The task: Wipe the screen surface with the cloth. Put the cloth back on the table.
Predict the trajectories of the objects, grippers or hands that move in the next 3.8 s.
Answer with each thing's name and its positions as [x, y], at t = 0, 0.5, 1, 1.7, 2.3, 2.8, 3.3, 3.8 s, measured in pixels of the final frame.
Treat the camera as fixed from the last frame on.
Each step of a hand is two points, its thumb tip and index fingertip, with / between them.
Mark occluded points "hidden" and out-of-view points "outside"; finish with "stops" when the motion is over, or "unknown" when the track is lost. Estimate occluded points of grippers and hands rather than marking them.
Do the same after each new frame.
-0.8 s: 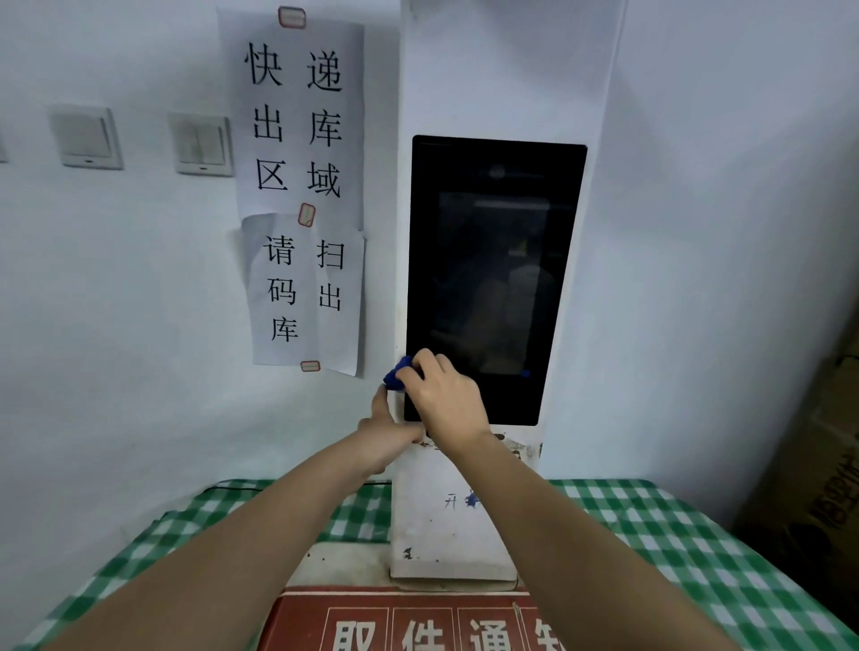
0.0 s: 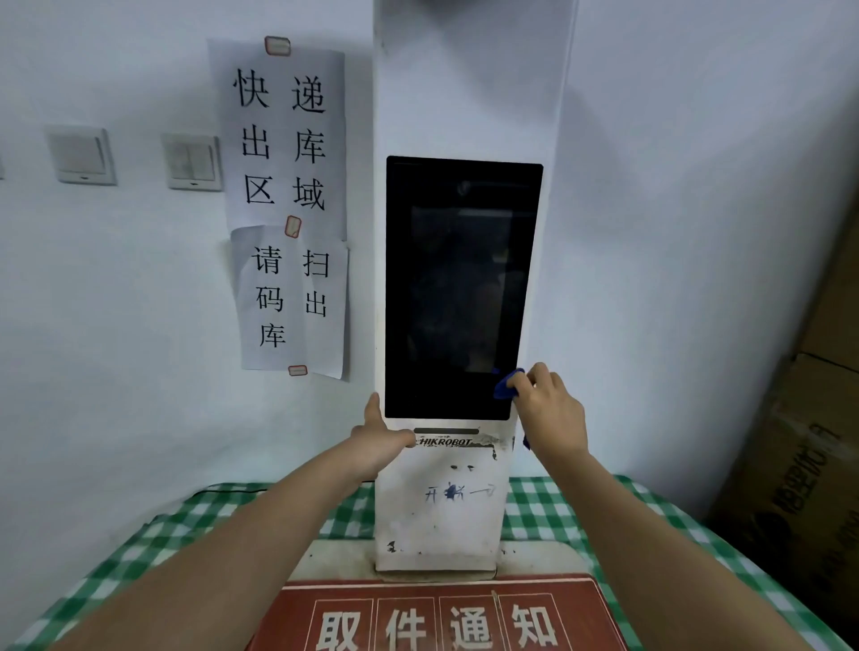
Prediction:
blue cloth: [509, 385] [509, 456] [495, 499] [535, 616] [631, 588] [661, 596] [650, 610] [661, 611]
left hand: [410, 433]/[374, 388] [474, 469]/[468, 462] [488, 486]/[489, 484] [516, 590]/[535, 600] [594, 581]/[591, 553] [637, 593]/[633, 574] [646, 606]/[618, 585] [617, 584]/[628, 602]
right hand: [546, 443]/[519, 394] [518, 410]/[511, 412] [511, 459]/[525, 446] [555, 568]/[553, 564] [667, 557]/[656, 543] [691, 580]/[664, 572] [667, 593]/[653, 588] [675, 588]/[665, 586]

